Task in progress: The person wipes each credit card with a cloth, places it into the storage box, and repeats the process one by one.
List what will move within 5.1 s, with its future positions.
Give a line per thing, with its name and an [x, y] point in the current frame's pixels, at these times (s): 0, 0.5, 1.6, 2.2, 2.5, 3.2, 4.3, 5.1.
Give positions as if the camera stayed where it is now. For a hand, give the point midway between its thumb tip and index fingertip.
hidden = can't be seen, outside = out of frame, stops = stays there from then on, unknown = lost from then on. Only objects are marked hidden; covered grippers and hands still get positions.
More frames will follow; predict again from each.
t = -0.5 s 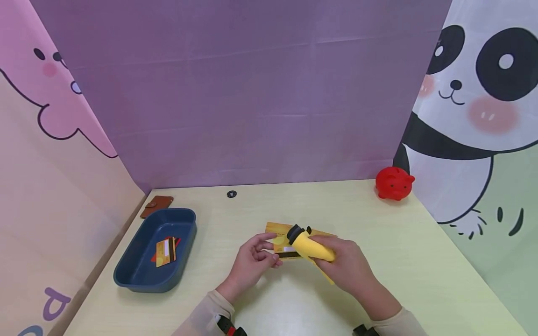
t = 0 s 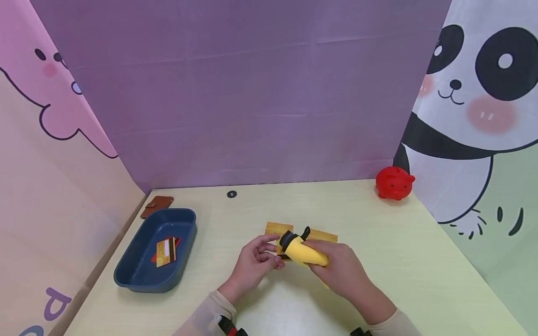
yellow wiping cloth with black tip: [302, 251] [301, 254] [299, 255] [308, 248] [314, 244] [329, 238] [359, 232] [369, 231]
gold credit card: [284, 255] [283, 258] hidden [285, 249] [286, 246] [278, 238] [245, 215] [194, 200]
left hand: [290, 246] [291, 247] [291, 247] [287, 244] [285, 242] [274, 235] [242, 215] [197, 208]
right hand: [313, 251] [311, 252] [309, 253] [318, 246] [323, 242] [337, 234] [365, 227] [376, 225]

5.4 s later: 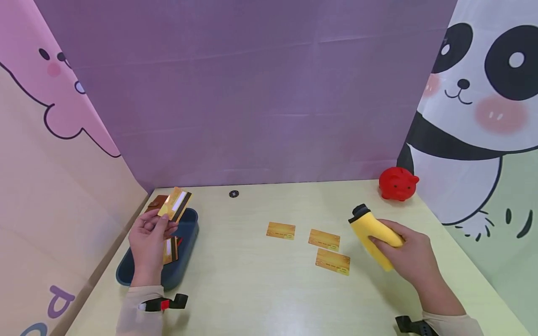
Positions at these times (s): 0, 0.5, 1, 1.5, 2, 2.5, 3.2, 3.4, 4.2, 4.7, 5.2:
gold credit card: [175, 205] [160, 222] [174, 248] stops
left hand: [179, 210] [164, 220] [170, 224] [171, 221] [186, 213] [226, 214] [257, 216] [263, 217] [277, 226] [281, 230] [282, 229]

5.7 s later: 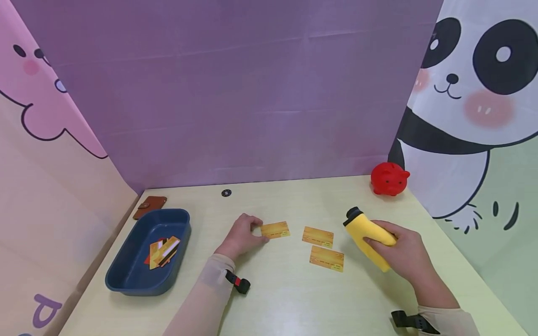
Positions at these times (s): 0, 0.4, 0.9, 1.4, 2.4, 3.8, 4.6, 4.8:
yellow wiping cloth with black tip: [367, 233] [367, 234] [367, 234] [366, 234] [348, 229] [309, 233] [299, 240] [307, 233]
gold credit card: [275, 230] [275, 232] [276, 235] [272, 231] [263, 224] [278, 240] stops
left hand: [276, 229] [276, 231] [276, 233] [273, 228] [263, 222] [276, 235] stops
right hand: [373, 228] [373, 228] [373, 229] [372, 229] [355, 225] [319, 232] [311, 238] [317, 232]

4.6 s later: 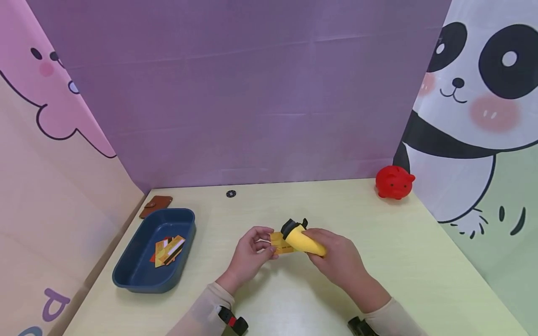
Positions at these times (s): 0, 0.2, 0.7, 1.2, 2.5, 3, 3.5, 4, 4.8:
yellow wiping cloth with black tip: [303, 241] [311, 235] [299, 244] [299, 245] [296, 251] [315, 237] [322, 231] stops
right hand: [315, 239] [320, 234] [309, 243] [307, 245] [305, 249] [323, 234] [331, 228] stops

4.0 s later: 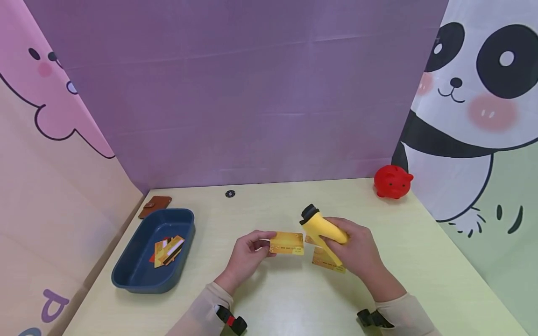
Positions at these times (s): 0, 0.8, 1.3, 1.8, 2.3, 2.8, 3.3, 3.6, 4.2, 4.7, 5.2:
yellow wiping cloth with black tip: [323, 230] [323, 229] [322, 230] [307, 241] [301, 244] [299, 248] [295, 253] [304, 243] [303, 244] [300, 248] [317, 234]
gold credit card: [287, 243] [285, 244] [281, 240] [281, 242] [278, 244] [276, 246] [278, 246] [279, 245] [279, 246] [277, 246] [286, 242]
right hand: [331, 226] [331, 226] [330, 227] [315, 239] [311, 243] [308, 246] [305, 250] [313, 242] [312, 243] [310, 246] [325, 232]

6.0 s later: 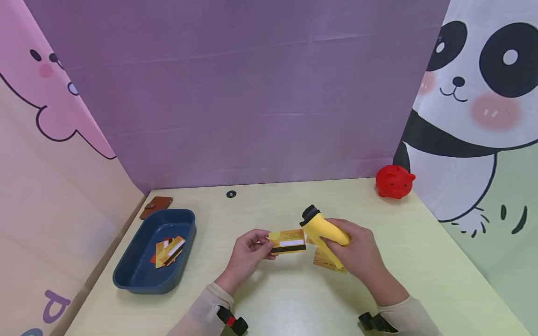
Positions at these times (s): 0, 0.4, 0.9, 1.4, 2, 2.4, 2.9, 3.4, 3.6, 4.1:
yellow wiping cloth with black tip: [324, 231] [325, 230] [335, 230] [342, 228] [352, 229] stops
gold credit card: [287, 242] [281, 234] [272, 226] [248, 214] [211, 207] [188, 206] [168, 210] [166, 224] [169, 226] [172, 244]
left hand: [283, 238] [277, 233] [269, 227] [246, 219] [211, 211] [189, 211] [172, 215] [170, 225] [172, 226] [171, 229]
right hand: [332, 228] [334, 227] [342, 227] [349, 225] [360, 223] stops

